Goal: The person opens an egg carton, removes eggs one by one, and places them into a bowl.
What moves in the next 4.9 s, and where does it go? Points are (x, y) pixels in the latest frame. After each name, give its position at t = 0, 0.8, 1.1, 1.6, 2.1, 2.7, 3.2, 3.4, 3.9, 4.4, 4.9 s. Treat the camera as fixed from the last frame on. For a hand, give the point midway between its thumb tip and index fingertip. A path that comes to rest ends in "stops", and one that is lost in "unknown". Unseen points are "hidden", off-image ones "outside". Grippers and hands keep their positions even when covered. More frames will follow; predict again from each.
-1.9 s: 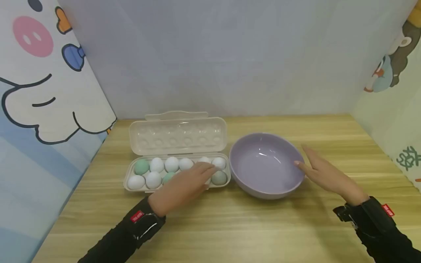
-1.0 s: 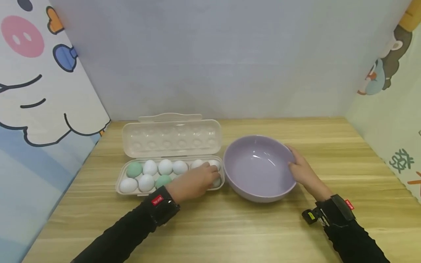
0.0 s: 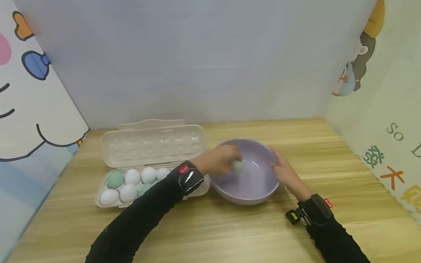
grey-green egg: (237, 165) (243, 177) stops
white egg: hidden hidden hidden (198, 172) (198, 170) (223, 154) (230, 164) (229, 166) (228, 176) stops
left hand: (233, 163) (236, 173) (229, 161) (195, 172) (196, 169) (220, 156) (228, 162) (227, 164) (218, 152) (181, 170) (182, 170)

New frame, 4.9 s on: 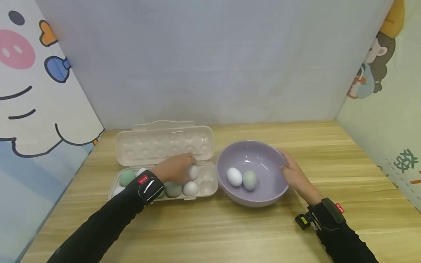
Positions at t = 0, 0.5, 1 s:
white egg: (193, 172) (219, 156) (247, 162)
left hand: (191, 170) (218, 159) (244, 162)
right hand: (274, 156) (280, 162) (280, 162)

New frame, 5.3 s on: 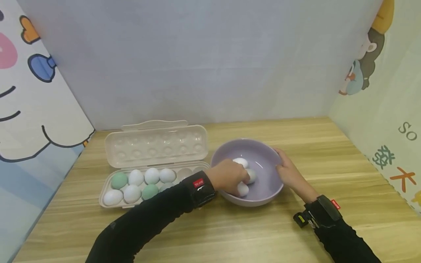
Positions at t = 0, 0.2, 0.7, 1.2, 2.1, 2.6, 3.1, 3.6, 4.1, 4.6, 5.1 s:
white egg: (167, 175) (167, 175) (167, 175) (168, 176) (239, 158) (259, 165) (260, 169) (257, 168) stops
grey-green egg: (167, 191) (167, 191) (167, 191) (167, 191) (167, 191) (167, 191) (167, 191) (167, 191) (167, 193) (169, 190) (208, 164)
left hand: (238, 185) (233, 176) (165, 174) (168, 175) (235, 155) (253, 160) (256, 164) (228, 145) (171, 183) (169, 191) (204, 167)

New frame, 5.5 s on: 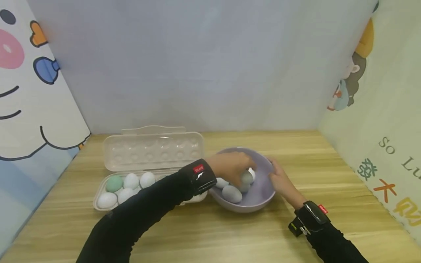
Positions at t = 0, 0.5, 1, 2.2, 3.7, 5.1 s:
grey-green egg: (247, 178) (257, 190) (254, 195) stops
mint green egg: (144, 196) (144, 196) (144, 196) (145, 195) (231, 161) (228, 169)
left hand: (241, 177) (251, 188) (252, 187) (148, 191) (228, 160) (203, 146)

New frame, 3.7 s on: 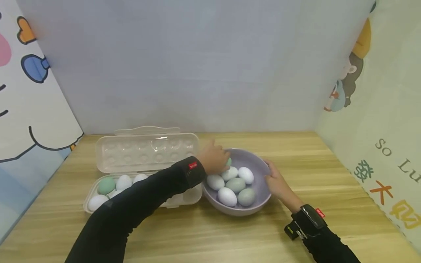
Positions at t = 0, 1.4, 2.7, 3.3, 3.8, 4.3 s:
mint green egg: (227, 162) (223, 169) stops
white egg: (140, 178) hidden (143, 177) (150, 162) (216, 162) (230, 172)
left hand: (224, 161) (198, 147) (147, 176) (153, 163) (214, 162) (227, 169)

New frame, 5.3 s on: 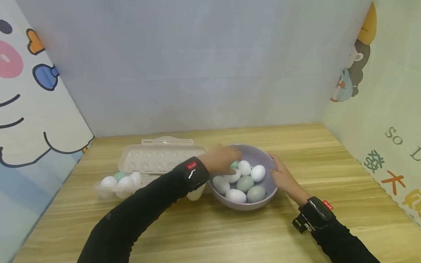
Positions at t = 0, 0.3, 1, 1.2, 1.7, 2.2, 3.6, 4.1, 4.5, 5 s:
white egg: (126, 185) hidden hidden hidden (124, 187) (171, 154) (225, 173) (221, 172) stops
left hand: (233, 164) (189, 147) (129, 178) (129, 179) (131, 180) (172, 158) (221, 172) (178, 148) (136, 171) (137, 180)

